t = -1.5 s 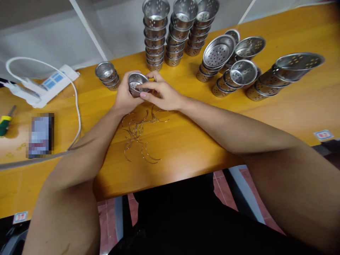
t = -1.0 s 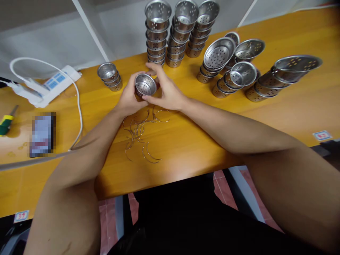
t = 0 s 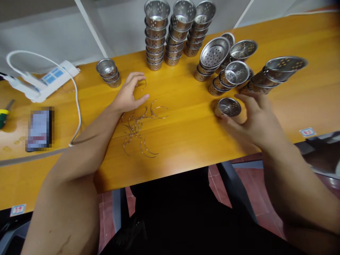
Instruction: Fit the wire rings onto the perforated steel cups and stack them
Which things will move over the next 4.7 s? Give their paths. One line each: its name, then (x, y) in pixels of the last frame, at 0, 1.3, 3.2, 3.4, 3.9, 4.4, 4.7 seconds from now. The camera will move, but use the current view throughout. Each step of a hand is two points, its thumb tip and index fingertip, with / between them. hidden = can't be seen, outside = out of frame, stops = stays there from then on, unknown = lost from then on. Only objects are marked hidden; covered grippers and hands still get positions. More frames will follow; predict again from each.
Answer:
perforated steel cup: (228, 108) (240, 85) (237, 87) stops
perforated steel cup: (106, 69) (106, 69) (111, 69) (133, 79) stops
thin curved wire ring: hidden hidden hidden hidden (141, 106) (153, 84) (158, 76)
left hand: (147, 99)/(145, 78) (122, 100)/(120, 82) (156, 103)/(136, 66) (155, 96)/(140, 67) (141, 90)/(130, 66) (150, 85)/(138, 65) (139, 86)/(136, 66)
right hand: (221, 118)/(229, 97) (216, 106)/(214, 92) (145, 115)/(143, 116) (145, 113)/(144, 114) (141, 107)/(140, 109) (147, 80)/(147, 81) (152, 68)/(151, 78)

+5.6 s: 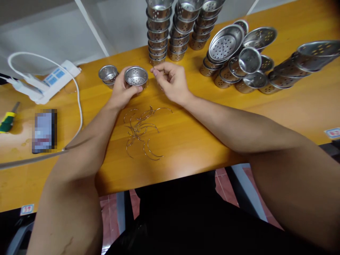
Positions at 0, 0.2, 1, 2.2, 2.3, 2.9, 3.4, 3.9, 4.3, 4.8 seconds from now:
perforated steel cup: (136, 78) (139, 82) (147, 87) (141, 86) (142, 87) (144, 87) (143, 87) (144, 89) (140, 82) (141, 83)
thin curved wire ring: (156, 76) (155, 81) (150, 83) (145, 82) (146, 82) (144, 89) (144, 88) (144, 91) (141, 84) (142, 83)
left hand: (141, 88)/(136, 68) (142, 99)/(140, 74) (160, 103)/(148, 82) (144, 88)/(146, 84) (144, 90)/(146, 84) (157, 101)/(147, 86) (153, 104)/(146, 86) (155, 108)/(148, 88) (155, 92)/(143, 76) (155, 92)/(144, 72)
right hand: (149, 70)/(149, 73) (147, 75)/(146, 76) (145, 80)/(149, 80) (144, 87)/(148, 87) (144, 85)/(148, 87) (142, 97)/(151, 90) (145, 98)/(152, 91) (146, 103)/(151, 96) (144, 93)/(145, 81) (145, 97)/(143, 89)

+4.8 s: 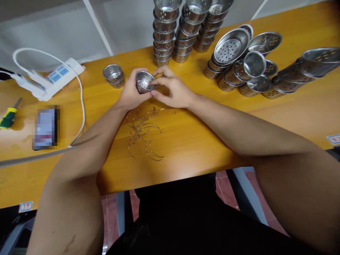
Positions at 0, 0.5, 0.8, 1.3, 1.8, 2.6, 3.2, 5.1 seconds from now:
perforated steel cup: (145, 82) (151, 84) (168, 78) (186, 73) (189, 73) (196, 72) stops
perforated steel cup: (113, 74) (113, 74) (113, 74) (113, 72) (114, 70) (120, 71) (116, 71) hidden
thin curved wire ring: hidden hidden hidden hidden hidden (155, 111) (157, 102) (158, 81)
left hand: (159, 92)/(148, 71) (156, 106)/(151, 70) (153, 96)/(146, 60) unknown
right hand: (149, 97)/(147, 88) (148, 102)/(141, 74) (161, 91)/(159, 69) (171, 84)/(175, 71) (159, 87)/(152, 71) (157, 111)/(154, 113) (161, 103)/(155, 103) (155, 83)/(159, 85)

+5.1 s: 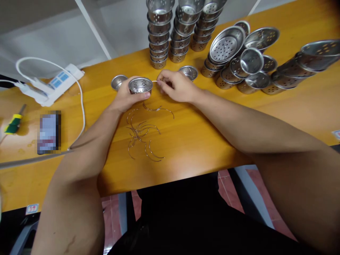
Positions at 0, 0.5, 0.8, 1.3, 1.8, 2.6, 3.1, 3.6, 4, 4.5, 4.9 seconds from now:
perforated steel cup: hidden (144, 91) (145, 90) (142, 85) (147, 88) (145, 84) (147, 87) (143, 83) (145, 84) (146, 83) (149, 85)
thin curved wire ring: (156, 82) (157, 85) (162, 88) (161, 74) (158, 77) stops
right hand: (153, 85)/(157, 86) (150, 89)/(155, 88) (151, 93)/(157, 86) (153, 73)/(158, 75) (148, 79)/(154, 80) (149, 80)/(154, 81) (150, 81)/(154, 82) (150, 80)/(153, 81) (150, 79)/(153, 80) (150, 80)/(155, 82) (150, 79)/(154, 79)

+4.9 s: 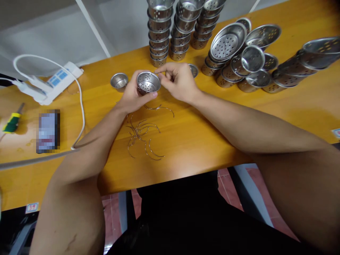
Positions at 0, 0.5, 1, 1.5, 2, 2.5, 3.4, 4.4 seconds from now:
perforated steel cup: (148, 84) (151, 84) (147, 85) (148, 86) (148, 86) (142, 80) (173, 61) (185, 64)
thin curved wire ring: (158, 74) (154, 81) (151, 80) (150, 82) (150, 83) (144, 81) hidden hidden
left hand: (159, 95)/(151, 75) (162, 105)/(151, 74) (153, 91)/(150, 81) (158, 101)/(152, 80) (157, 101)/(151, 79) (157, 87)/(144, 69) (151, 98)/(147, 67) (133, 84)/(122, 73)
right hand: (150, 77)/(154, 77) (151, 80)/(151, 76) (144, 85)/(156, 82) (142, 86)/(157, 82) (143, 85)/(157, 83) (144, 83)/(148, 76) (173, 77)/(164, 44) (175, 72)/(171, 52)

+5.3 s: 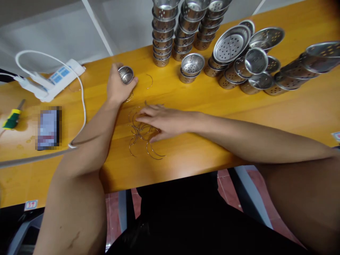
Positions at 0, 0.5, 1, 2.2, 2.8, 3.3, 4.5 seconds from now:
perforated steel cup: (125, 75) (126, 75) (128, 73) (148, 82) (141, 75) (140, 75) (144, 78)
thin curved wire ring: hidden (142, 123) (148, 92) (158, 80) (154, 89) (157, 81) (165, 76)
left hand: (141, 72)/(127, 72) (140, 76)/(125, 63) (148, 80)/(128, 62) (149, 85)/(150, 76) (138, 65)/(144, 72) (135, 65)/(143, 72) (154, 85)/(142, 69)
right hand: (148, 137)/(137, 124) (148, 122)/(146, 127) (150, 93)/(150, 92) (158, 86)/(160, 83) (155, 92)/(155, 91) (155, 83)/(155, 85) (156, 73)/(158, 74)

